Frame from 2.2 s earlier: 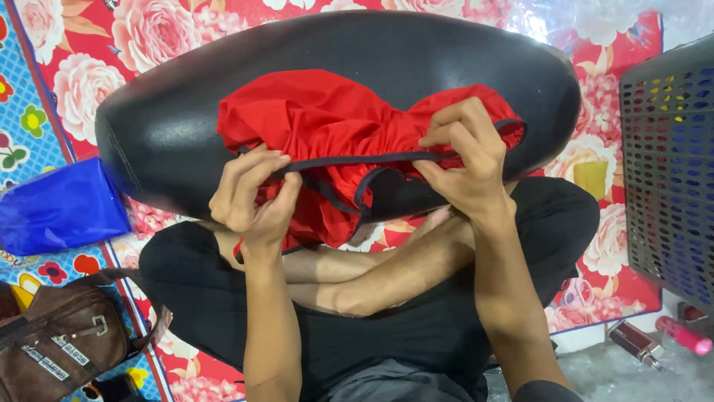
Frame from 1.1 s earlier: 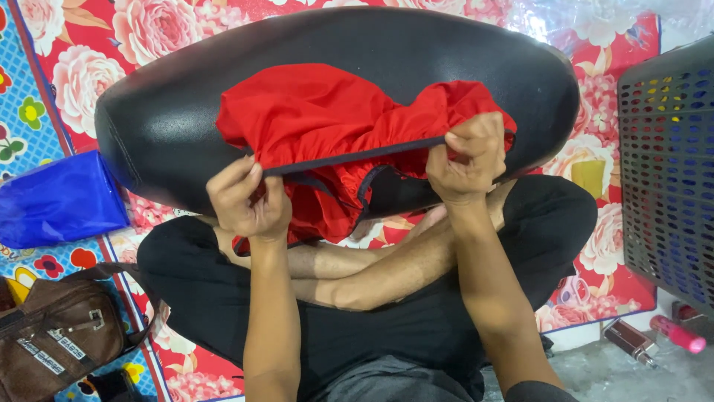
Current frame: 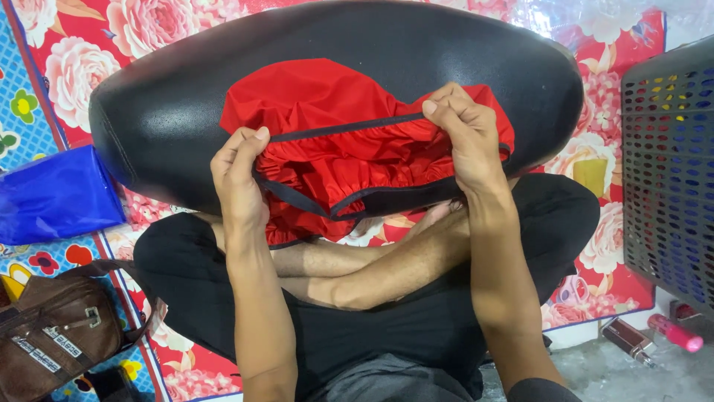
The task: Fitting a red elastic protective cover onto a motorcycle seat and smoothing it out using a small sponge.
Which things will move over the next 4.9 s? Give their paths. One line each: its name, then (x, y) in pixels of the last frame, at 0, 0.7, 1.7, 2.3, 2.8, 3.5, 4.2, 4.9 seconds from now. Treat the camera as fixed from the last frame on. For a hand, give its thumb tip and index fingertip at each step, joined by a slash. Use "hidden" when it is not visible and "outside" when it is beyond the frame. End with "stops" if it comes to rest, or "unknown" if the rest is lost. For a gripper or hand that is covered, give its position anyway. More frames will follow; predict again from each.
left hand: (262, 133)/(261, 157) (296, 147)/(299, 142) (265, 164)/(260, 160) (264, 150)/(270, 159) (252, 150)/(263, 169) (259, 147)/(270, 158) (280, 142)/(289, 164) (278, 139)/(286, 162)
right hand: (428, 103)/(433, 134) (410, 133)/(408, 134) (444, 122)/(443, 128) (439, 127)/(435, 155) (449, 133)/(439, 157) (448, 131)/(443, 156) (426, 121)/(424, 138) (424, 115)/(423, 136)

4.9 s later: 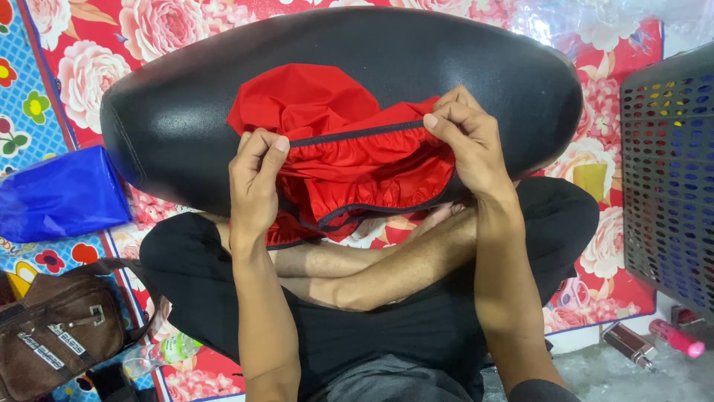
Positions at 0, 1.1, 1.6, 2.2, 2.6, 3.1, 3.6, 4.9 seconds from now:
red elastic seat cover: (340, 145) (340, 137) (352, 129) (329, 147) (328, 144) (326, 148) (328, 147) (334, 138)
left hand: (284, 139)/(291, 161) (311, 157)/(321, 161) (235, 164)/(237, 164) (208, 150)/(206, 146) (284, 168)/(286, 162) (249, 145)/(256, 164) (251, 145)/(258, 162) (344, 170)/(349, 171)
right hand: (427, 117)/(426, 137) (389, 167)/(379, 170) (473, 124)/(464, 121) (477, 100)/(479, 93) (429, 147)/(430, 143) (437, 109)/(440, 136) (439, 108)/(447, 136) (379, 176)/(389, 174)

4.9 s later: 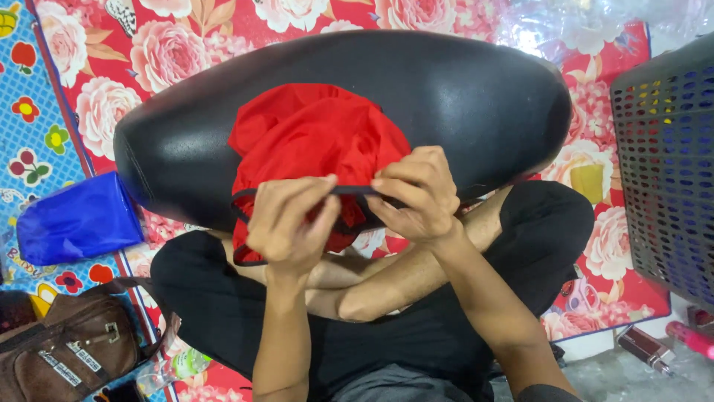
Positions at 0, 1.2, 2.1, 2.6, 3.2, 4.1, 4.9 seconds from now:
red elastic seat cover: (318, 154) (326, 154) (329, 169) (331, 167) (331, 164) (311, 159) (329, 158)
left hand: (329, 184)/(333, 184) (214, 179)/(211, 176) (238, 161)/(246, 169) (249, 155)/(254, 165) (248, 171)/(247, 158) (272, 170)/(275, 167) (263, 164)/(262, 164)
right hand: (363, 187)/(371, 185) (425, 128)/(425, 141) (421, 118)/(421, 140) (418, 116)/(417, 131) (411, 134)/(407, 130) (338, 199)/(362, 181) (429, 122)/(422, 124)

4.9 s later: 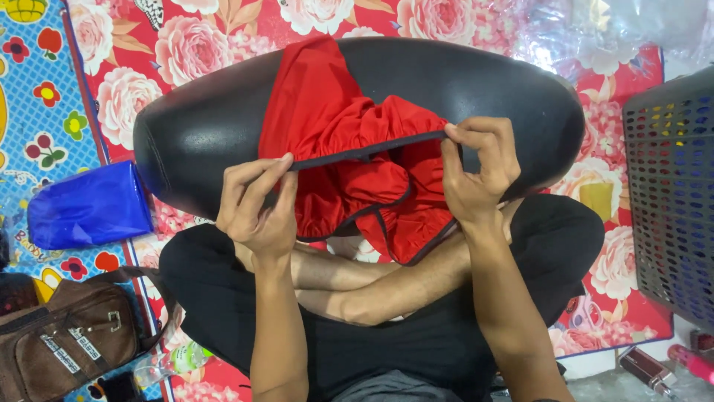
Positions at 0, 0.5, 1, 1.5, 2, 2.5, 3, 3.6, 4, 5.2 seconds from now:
red elastic seat cover: (351, 154) (358, 152) (354, 165) (359, 171) (346, 178) (294, 192) (349, 129) (400, 23) (370, 80) (257, 65)
left hand: (286, 156)/(287, 154) (256, 151)/(263, 152) (298, 178)/(310, 192) (295, 153)/(302, 173) (268, 185)/(274, 186) outside outside (71, 132)/outside (117, 160)/(27, 98) outside
right hand: (451, 125)/(444, 126) (473, 113)/(471, 114) (437, 163)/(432, 168) (437, 121)/(433, 146) (430, 164)/(427, 151) (528, 143)/(523, 126) (706, 89)/outside outside (664, 56)/(710, 0) unknown

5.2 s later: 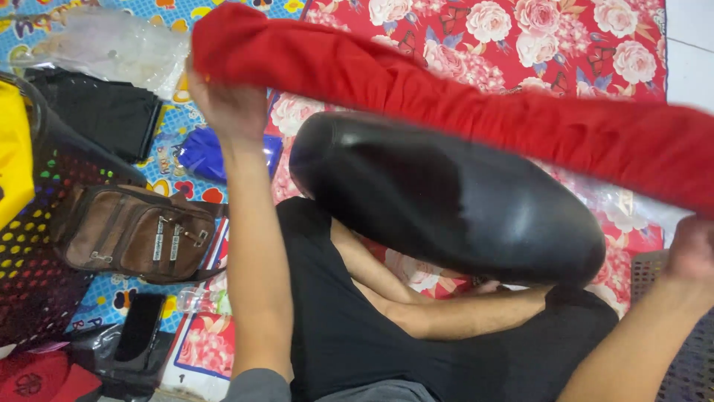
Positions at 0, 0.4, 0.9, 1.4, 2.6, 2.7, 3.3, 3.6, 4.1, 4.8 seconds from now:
red elastic seat cover: (446, 106) (454, 179) (488, 125) (491, 204) (440, 267) (446, 251) (429, 231) (425, 230) (452, 204) (422, 185)
left hand: (207, 57)/(224, 38) (296, 136)/(308, 138) (276, 111)/(282, 114) (317, 152)/(301, 154) (200, 152)/(205, 161) (226, 129)/(218, 135) (292, 139)/(302, 142) (294, 146)/(303, 147) (287, 109)/(296, 108) (299, 100)/(298, 104)

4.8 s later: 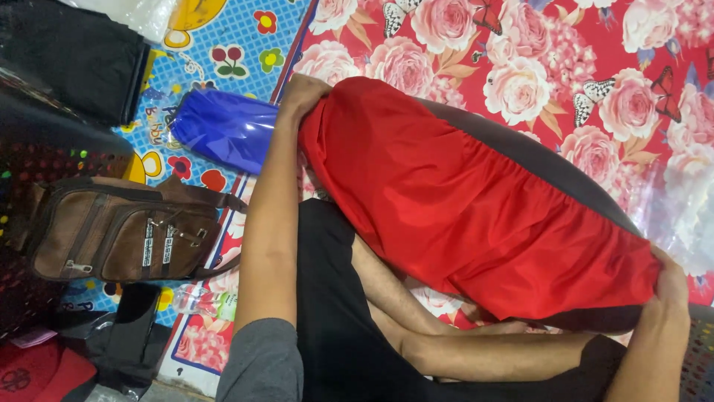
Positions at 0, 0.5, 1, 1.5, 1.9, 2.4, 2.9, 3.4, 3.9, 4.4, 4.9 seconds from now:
red elastic seat cover: (463, 212) (466, 213) (462, 211) (478, 219) (481, 221) (468, 216) (465, 220) (502, 226) (526, 269) (557, 306) (532, 262)
left hand: (330, 94)/(327, 96) (325, 101)/(316, 95) (304, 133)/(309, 129) (319, 111)/(324, 106) (325, 113)/(322, 111) (303, 139)/(311, 131) (303, 166)/(303, 162) (292, 175)/(294, 172) (454, 355)/(459, 340) (471, 314)/(453, 348) (633, 294)/(584, 299)
right hand: (656, 248)/(645, 246) (658, 254)/(647, 247) (651, 250)/(641, 243) (691, 256)/(672, 253) (691, 264)/(675, 263) (667, 264)/(653, 261) (657, 272)/(648, 265) outside (695, 351)/outside (707, 363)/outside (708, 357)/(712, 353)

